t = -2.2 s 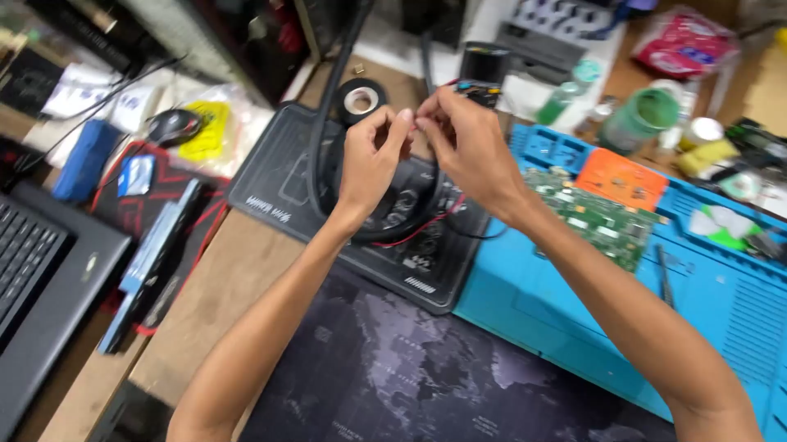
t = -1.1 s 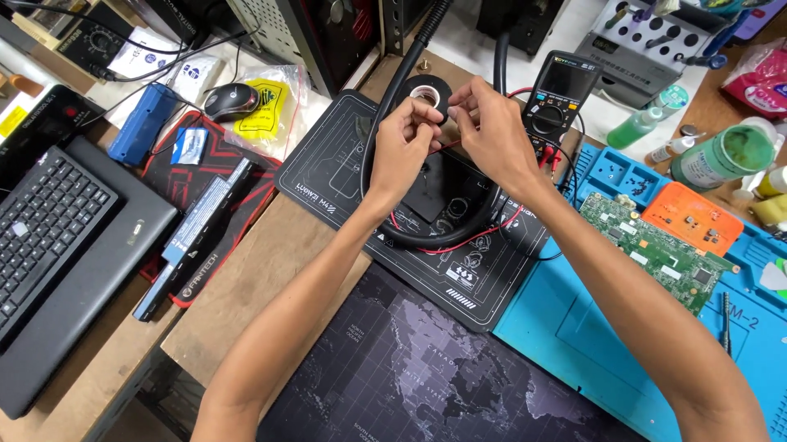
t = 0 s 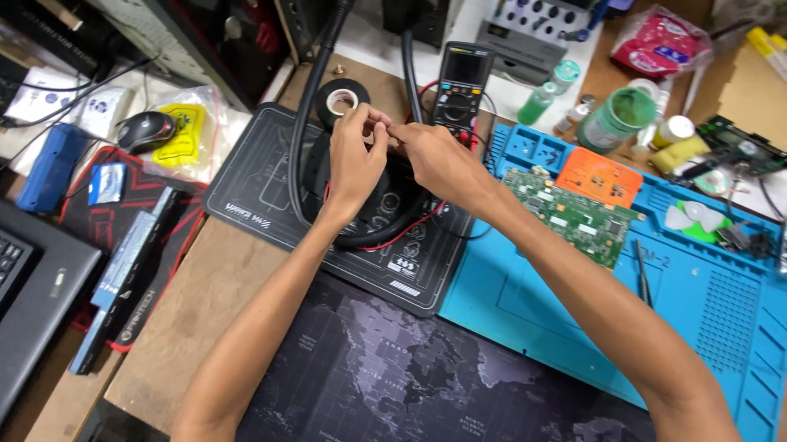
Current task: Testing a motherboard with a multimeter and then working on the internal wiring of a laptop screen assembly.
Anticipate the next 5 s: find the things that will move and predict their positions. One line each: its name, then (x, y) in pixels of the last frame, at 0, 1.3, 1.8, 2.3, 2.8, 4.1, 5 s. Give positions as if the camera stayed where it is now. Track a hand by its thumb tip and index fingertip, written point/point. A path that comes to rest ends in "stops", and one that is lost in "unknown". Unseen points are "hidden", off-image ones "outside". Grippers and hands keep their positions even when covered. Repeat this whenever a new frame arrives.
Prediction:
black digital multimeter: (459, 93) (459, 91) (458, 91) (462, 92) (533, 159) (606, 225) (606, 223)
left hand: (382, 127)/(387, 128) (426, 78)/(429, 72) (438, 86)/(443, 58) (467, 70)/(457, 69) (530, 133)/(515, 101) (586, 205)/(588, 195) (582, 210)/(583, 194)
right hand: (405, 146)/(391, 149) (452, 108)/(457, 106) (454, 109)/(459, 108) (459, 106)/(462, 102) (532, 187)/(539, 181) (594, 245)/(604, 258) (593, 246)/(599, 264)

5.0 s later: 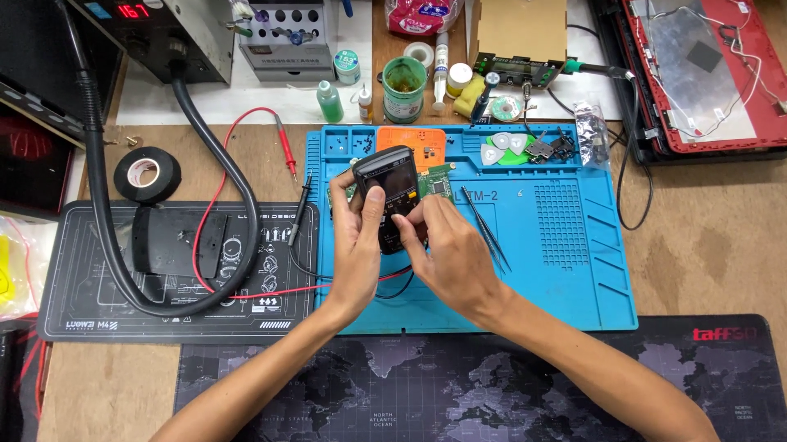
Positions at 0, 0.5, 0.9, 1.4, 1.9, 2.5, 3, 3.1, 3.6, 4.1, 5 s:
black digital multimeter: (391, 196) (379, 200) (390, 205) (327, 179) (225, 176) (163, 216) (138, 222) (128, 221) (126, 213) (152, 189) (254, 128)
red multimeter probe: (287, 150) (287, 150) (287, 150) (287, 150) (287, 150) (274, 137) (263, 126) (261, 124) (348, 77) (486, 177) (429, 219)
black multimeter probe: (298, 215) (298, 215) (298, 215) hidden hidden (258, 160) (257, 149) (250, 145) (331, 113) (511, 219) (467, 236)
left hand: (370, 193)/(371, 176) (359, 178)/(367, 168) (372, 184)/(381, 174) (310, 153)/(317, 150) (176, 151)/(193, 161) (106, 191)/(119, 199) (67, 209)/(94, 210) (57, 211)/(81, 218) (43, 203)/(84, 210) (88, 172)/(103, 149) (230, 117)/(204, 98)
right hand: (400, 218)/(412, 231) (415, 194)/(430, 185) (409, 202)/(406, 193) (382, 168)/(370, 168) (316, 206)/(304, 213) (273, 167)/(274, 155) (276, 151)/(274, 115) (268, 144)/(276, 136) (346, 93)/(353, 76) (453, 129)/(428, 125) (423, 228)/(418, 220)

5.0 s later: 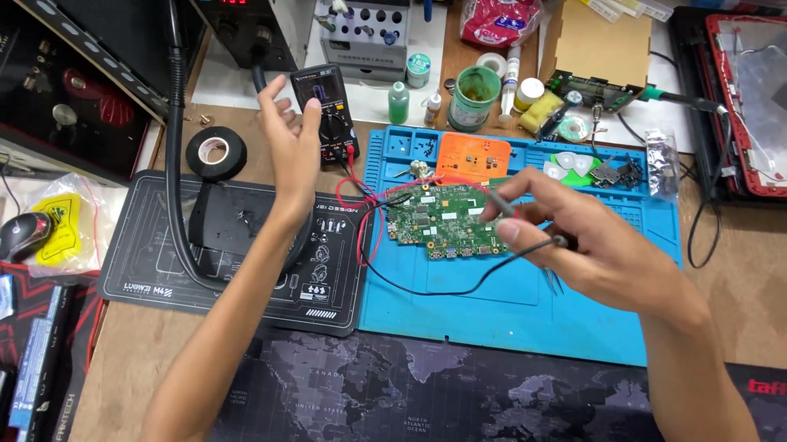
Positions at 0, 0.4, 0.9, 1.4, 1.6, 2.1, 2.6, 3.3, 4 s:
red multimeter probe: (516, 221) (542, 240) (563, 287) (550, 305) (550, 305) (550, 305) (550, 305) (550, 305) hidden
black multimeter probe: (566, 242) (558, 257) (573, 302) hidden hidden hidden (559, 297) stops
left hand: (311, 101)/(288, 80) (372, 206)/(372, 211) (371, 275)/(390, 263) (347, 201)/(365, 192) (354, 202)/(361, 198) (353, 203)/(362, 199) (348, 194)/(346, 202) (303, 168)/(331, 195) (401, 262)/(404, 276)
right hand: (503, 230)/(493, 222) (497, 238)/(531, 239) (551, 311)/(563, 301) (407, 234)/(402, 232) (380, 195)/(370, 184) (408, 186)/(405, 189) (449, 131)/(435, 131) (368, 270)/(375, 247) (359, 223)/(358, 208)

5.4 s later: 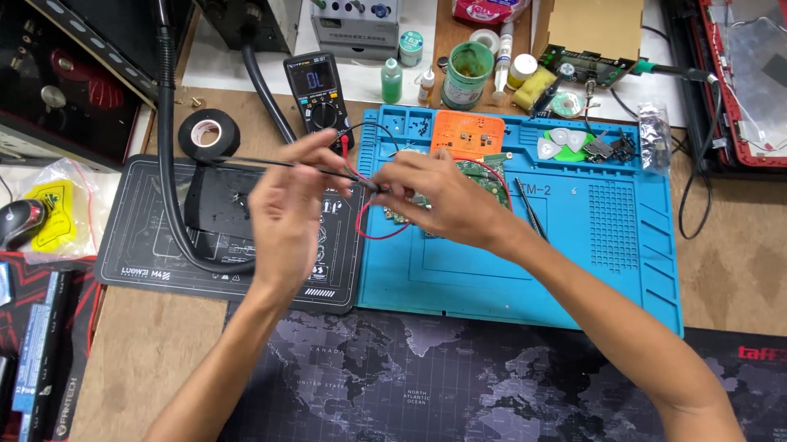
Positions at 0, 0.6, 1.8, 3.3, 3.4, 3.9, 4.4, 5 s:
red multimeter probe: hidden hidden (550, 267) (507, 221) (505, 222) (486, 249) (568, 217) (544, 229)
black multimeter probe: (366, 184) (28, 180) (313, 198) (357, 243) (348, 240) (337, 209) (479, 169) (490, 171)
left hand: (307, 163)/(330, 133) outside/(55, 174) (320, 202)/(322, 183) (356, 251)/(346, 252) (348, 250)/(337, 252) (333, 215)/(329, 224) (460, 170)/(476, 155) (479, 189)/(481, 185)
right hand: (376, 203)/(374, 196) (420, 157)/(415, 144) (557, 278)/(563, 274) (490, 232)/(494, 229) (493, 231)/(493, 234) (485, 250)/(488, 260) (562, 206)/(565, 192) (533, 223)/(534, 224)

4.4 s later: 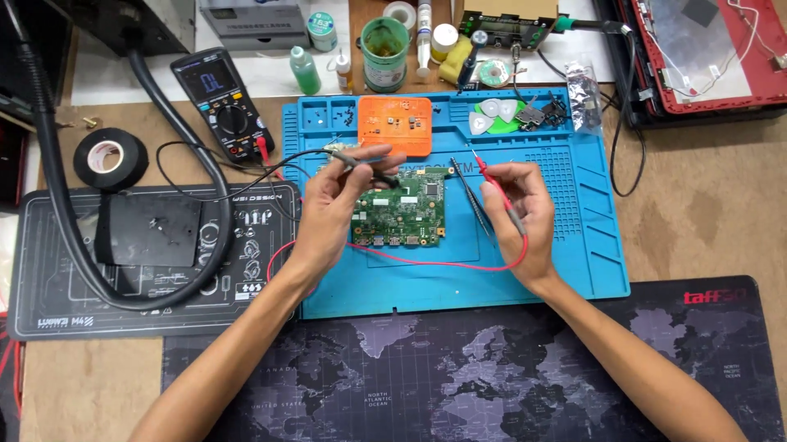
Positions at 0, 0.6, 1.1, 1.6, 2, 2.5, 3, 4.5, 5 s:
red multimeter probe: (499, 194) (481, 206) (475, 205) (474, 204) (475, 204) (477, 203) (477, 204) (165, 230) (163, 234)
black multimeter probe: (365, 169) (387, 174) (401, 184) (405, 188) (405, 188) (404, 187) (405, 186) (97, 260) (102, 260)
left hand: (369, 166)/(387, 146) (400, 180)/(402, 175) (413, 192)/(417, 185) (416, 192)/(420, 187) (415, 193)/(417, 186) (414, 194)/(416, 188) (415, 194)/(417, 188) (114, 254)/(121, 248) (121, 256)/(125, 250)
right hand: (487, 186)/(489, 170) (467, 205)/(468, 205) (464, 206)/(464, 205) (463, 204)/(464, 204) (463, 205)/(465, 205) (463, 203)/(465, 204) (463, 204)/(465, 203) (159, 233)/(173, 237) (150, 243)/(175, 245)

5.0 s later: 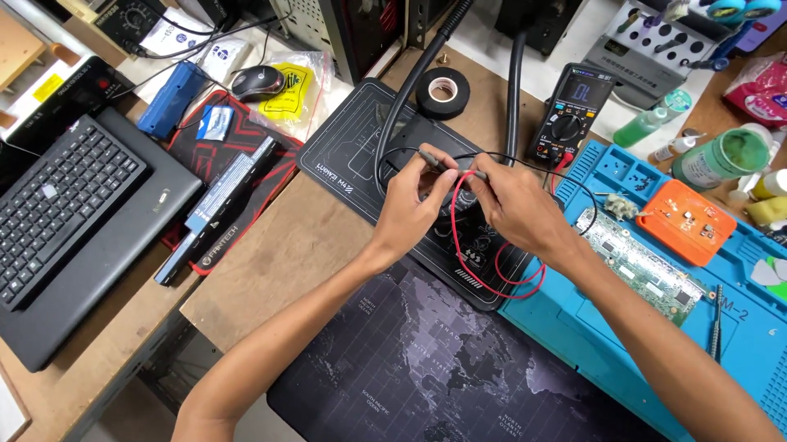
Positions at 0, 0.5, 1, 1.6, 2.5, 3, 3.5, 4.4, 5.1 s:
red multimeter probe: (482, 176) (520, 186) (578, 200) (639, 221) (653, 217) (665, 244) (574, 301) (687, 392) (686, 288)
black multimeter probe: (437, 163) (477, 168) (520, 173) (561, 229) (540, 215) (561, 209) (560, 218) (612, 222) (614, 231)
green motherboard: (637, 266) (637, 266) (627, 287) (622, 283) (627, 282) (636, 265) (634, 287) stops
left hand: (451, 171)/(454, 168) (491, 179)/(497, 176) (526, 187)/(543, 187) (575, 240)/(564, 238) (552, 228)/(539, 231) (594, 224)/(581, 241) (577, 239)/(562, 252) (622, 222)/(643, 228) (621, 242)/(629, 239)
right hand: (470, 175)/(479, 188) (507, 183)/(517, 203) (560, 202)/(569, 212) (627, 234)/(623, 227) (627, 238)/(620, 226) (647, 260)/(650, 254) (606, 295)/(594, 290) (680, 344)/(633, 329) (663, 281)/(660, 272)

